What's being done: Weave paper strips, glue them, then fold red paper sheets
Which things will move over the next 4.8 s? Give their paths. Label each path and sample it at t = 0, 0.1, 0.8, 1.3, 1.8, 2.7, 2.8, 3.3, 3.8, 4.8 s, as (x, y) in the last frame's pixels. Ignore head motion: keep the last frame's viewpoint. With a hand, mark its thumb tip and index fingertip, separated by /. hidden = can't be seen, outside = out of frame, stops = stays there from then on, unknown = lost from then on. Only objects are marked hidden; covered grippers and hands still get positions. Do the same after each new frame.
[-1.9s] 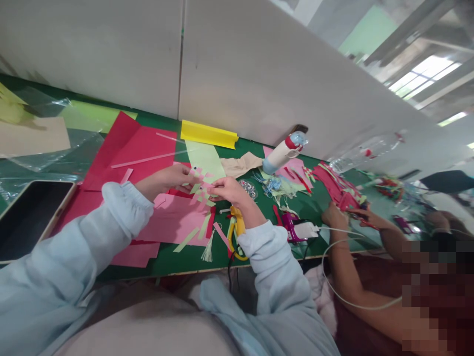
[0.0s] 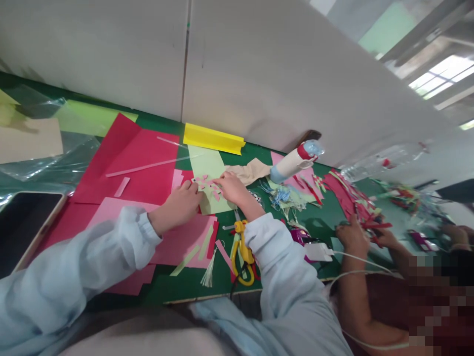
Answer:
left hand: (195, 203)/(199, 200) (196, 205)/(199, 202) (199, 205)/(202, 199) (194, 211)/(192, 212) (174, 230)/(170, 227) (109, 272)/(124, 258) (105, 271)/(120, 257) (139, 264)/(145, 238) (188, 269)/(197, 248) (201, 324)/(196, 294)
right hand: (223, 188)/(212, 184) (223, 188)/(213, 184) (220, 185)/(215, 185) (223, 185)/(220, 186) (218, 194)/(212, 188) (167, 231)/(149, 218) (168, 229)/(155, 224) (190, 245)/(183, 242) (240, 244)/(224, 238) (250, 292)/(215, 291)

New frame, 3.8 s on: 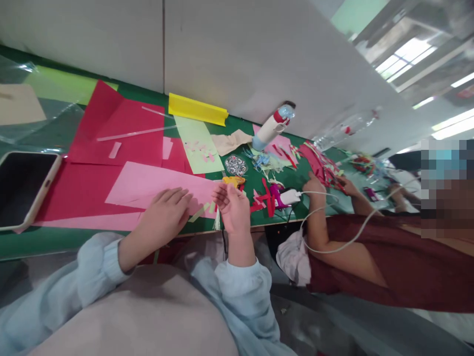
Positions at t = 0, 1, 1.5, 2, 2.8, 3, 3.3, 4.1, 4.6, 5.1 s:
left hand: (186, 208)/(192, 196) (200, 211)/(195, 204) (195, 213)/(188, 214) (189, 215)/(187, 216) (180, 222)/(176, 225) (181, 226)/(176, 222) (179, 231)/(170, 233) (177, 225)/(171, 227) (175, 225)/(173, 223) (172, 222)/(164, 231)
right hand: (226, 183)/(214, 184) (235, 201)/(209, 197) (227, 200)/(203, 199) (220, 201)/(199, 200) (212, 201)/(188, 205) (212, 201)/(187, 205) (209, 204)/(182, 213) (205, 202)/(181, 207) (207, 203)/(183, 205) (207, 206)/(180, 209)

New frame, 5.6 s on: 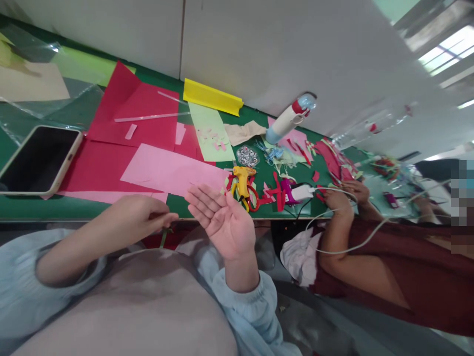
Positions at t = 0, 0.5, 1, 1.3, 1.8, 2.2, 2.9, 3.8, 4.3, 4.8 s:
left hand: (178, 216)/(165, 223) (179, 197)/(173, 200) (187, 210)/(182, 196) (184, 206)/(178, 204) (183, 200)/(181, 202) (185, 209)/(186, 209) (183, 211)/(182, 216) (181, 212)/(183, 219) (175, 199)/(183, 201) (166, 231)/(160, 235)
right hand: (225, 190)/(201, 187) (220, 194)/(194, 190) (212, 198)/(185, 200) (210, 197)/(181, 206) (204, 197)/(185, 214) (198, 217)/(190, 221) (191, 213)/(187, 213) (192, 216)/(187, 216) (215, 204)/(216, 216) (213, 200)/(213, 207)

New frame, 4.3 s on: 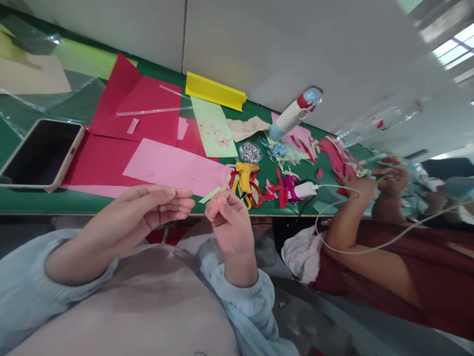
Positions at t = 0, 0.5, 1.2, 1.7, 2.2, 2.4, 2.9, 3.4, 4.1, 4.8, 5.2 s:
pink paper strip: hidden hidden hidden hidden hidden hidden (192, 208) (208, 216) (222, 222) (256, 180) hidden
light green paper strip: (211, 195) (211, 195) (210, 204) (221, 197) (218, 209) (219, 205) (221, 193) stops
left hand: (178, 193)/(186, 195) (169, 225)/(162, 230) (193, 210)/(201, 198) (209, 218)/(217, 209) (201, 220)/(214, 212) (199, 219)/(211, 207) (173, 213)/(182, 204) (148, 211)/(160, 204) (133, 207)/(145, 199) (169, 203)/(178, 189) (163, 203)/(169, 190)
right hand: (218, 198)/(219, 211) (216, 195)/(216, 203) (208, 183)/(199, 173) (229, 187)/(218, 175) (224, 202)/(213, 190) (220, 210)/(211, 198) (206, 218)/(200, 210) (231, 213)/(218, 211) (243, 216)/(233, 214) (254, 182)/(254, 178) (232, 179)/(229, 173)

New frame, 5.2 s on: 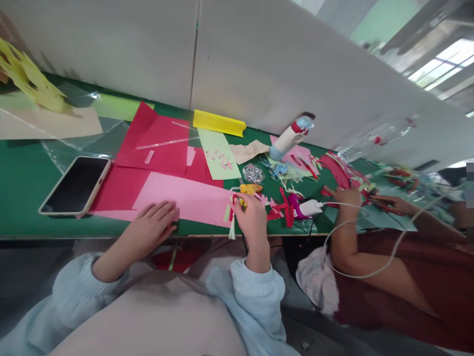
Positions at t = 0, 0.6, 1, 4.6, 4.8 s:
left hand: (174, 225)/(180, 212) (161, 232)/(168, 218) (162, 232)/(169, 217) unknown
right hand: (237, 200)/(234, 195) (219, 214)/(214, 209) (223, 216)/(219, 211) unknown

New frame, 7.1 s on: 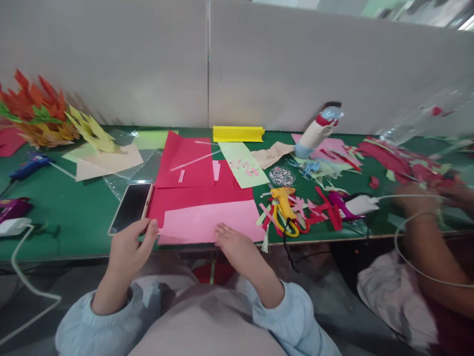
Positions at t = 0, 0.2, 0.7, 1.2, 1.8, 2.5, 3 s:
pink paper sheet: (211, 222) (210, 199) (218, 157) (216, 146) (195, 168) (201, 184) (201, 184)
red paper sheet: (196, 198) (196, 198) (191, 207) (196, 214) (198, 224) (197, 239) (197, 242)
left hand: (155, 223)/(154, 236) (152, 225)/(151, 238) (189, 236)/(193, 219) (199, 248)/(205, 232) (195, 257)/(208, 244) (192, 271)/(207, 259) (198, 276)/(210, 266)
right hand: (219, 240)/(211, 231) (229, 215)/(221, 210) (235, 180)/(231, 180) (236, 165)/(228, 161) (217, 178)/(208, 171) (232, 213)/(230, 204) (233, 218)/(232, 205)

